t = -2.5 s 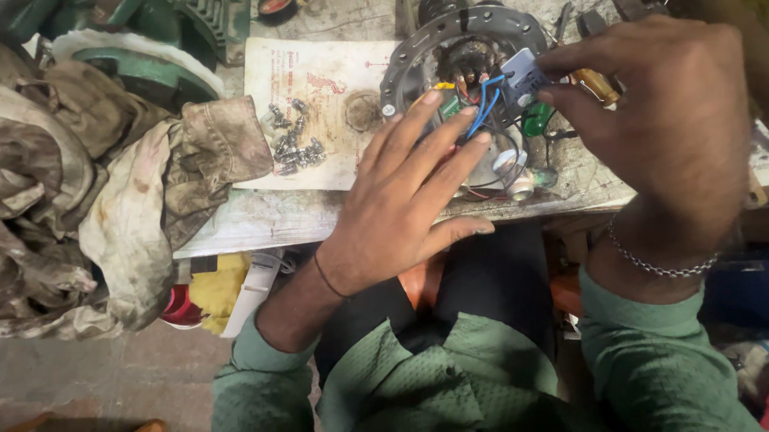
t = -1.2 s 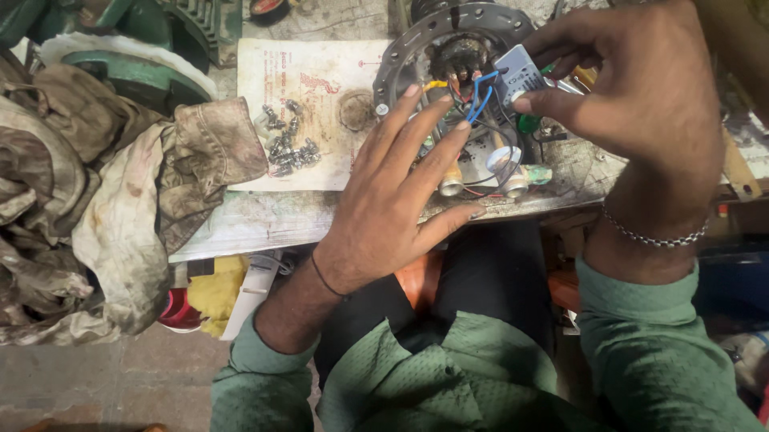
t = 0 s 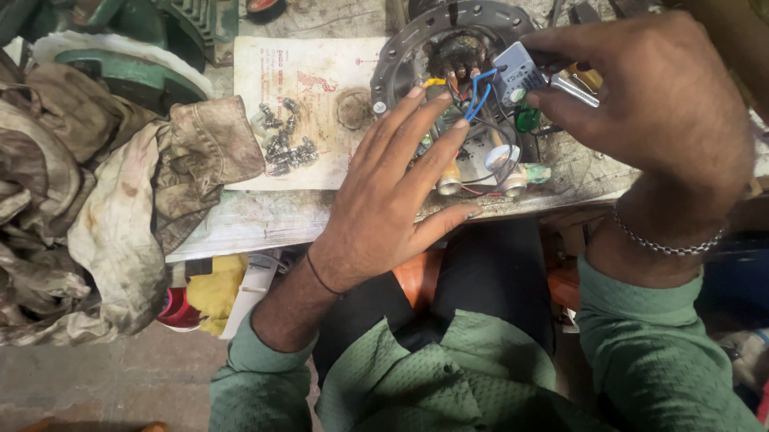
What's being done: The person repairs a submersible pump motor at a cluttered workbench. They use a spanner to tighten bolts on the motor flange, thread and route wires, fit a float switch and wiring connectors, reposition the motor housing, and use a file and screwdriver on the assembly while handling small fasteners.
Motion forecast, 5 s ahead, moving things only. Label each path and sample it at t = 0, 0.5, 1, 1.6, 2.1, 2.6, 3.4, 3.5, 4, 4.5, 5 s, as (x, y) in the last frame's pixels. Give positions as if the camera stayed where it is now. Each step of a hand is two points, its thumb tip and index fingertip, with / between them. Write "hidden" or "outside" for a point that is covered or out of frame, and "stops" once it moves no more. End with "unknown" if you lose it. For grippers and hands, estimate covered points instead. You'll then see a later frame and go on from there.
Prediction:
round metal flange assembly with wires and coil: (459, 79) (459, 79) (459, 79) (459, 79) (466, 78) (468, 78) (470, 80) (467, 80) (464, 82) (475, 87) (484, 95)
long dark flat metal file: hidden (619, 74) (619, 74) (619, 74) (625, 60) (655, 16) (655, 8) (642, 13) (644, 3) outside (653, 4)
left hand: (474, 214)/(462, 125) (472, 215)/(463, 125) (469, 209)/(464, 125) (469, 199)/(467, 126) (474, 196)/(470, 127) (480, 197)/(479, 119) (496, 204)/(493, 147) (497, 204)/(493, 146) (489, 204)/(489, 149) (495, 216)/(493, 170) (503, 223)/(502, 184)
right hand: (533, 100)/(534, 39) (618, 75)/(615, 37) (673, 63)/(679, 55) (623, 93)/(641, 48) (630, 70)/(653, 41) (683, 4)/outside (665, 34)/outside (627, 51)/outside (608, 61)/outside (570, 38)/(576, 13) (585, 29)/(592, 6)

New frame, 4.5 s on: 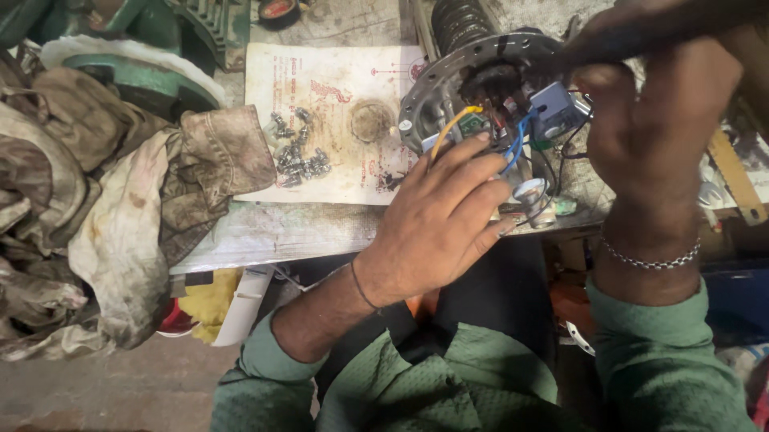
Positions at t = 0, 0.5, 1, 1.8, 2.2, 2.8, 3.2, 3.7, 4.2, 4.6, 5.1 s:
round metal flange assembly with wires and coil: (490, 104) (498, 112) (489, 105) (480, 102) (480, 100) (478, 102) (479, 102) (479, 101) stops
long dark flat metal file: (673, 24) (673, 34) (686, 50) (671, 117) (665, 76) (659, 105) (670, 99) (671, 137) (662, 72) (684, 119) (646, 87)
left hand: (505, 233)/(504, 187) (512, 240)/(512, 201) (505, 231)/(504, 189) (499, 226)/(492, 187) (497, 222)/(490, 182) stops
right hand: (588, 61)/(597, 39) (603, 54)/(610, 32) (603, 60)/(643, 38) (597, 99)/(649, 65) (580, 90)/(633, 60) (569, 94)/(609, 68) (565, 98)/(602, 74) (570, 93)/(604, 61) (583, 83)/(614, 59) (554, 86)/(587, 64) (555, 90)/(590, 63)

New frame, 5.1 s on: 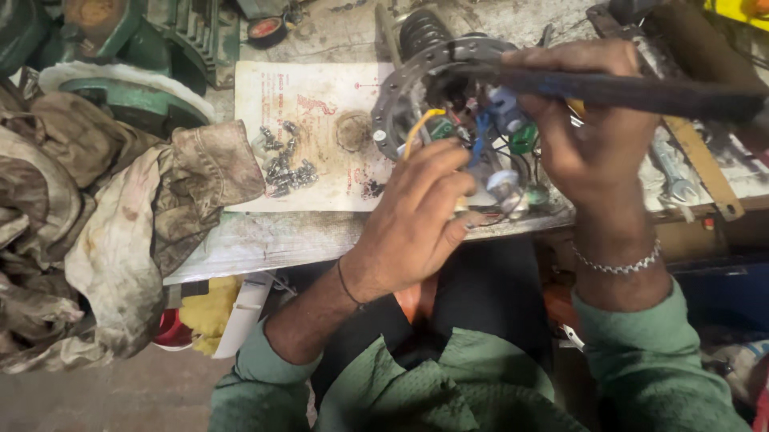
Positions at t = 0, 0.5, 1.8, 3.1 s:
long dark flat metal file: (613, 90) (636, 135) (641, 112) (632, 79)
right hand: (530, 95)/(559, 69) (525, 95)/(552, 65) (554, 81)/(590, 53) (562, 79)/(588, 66)

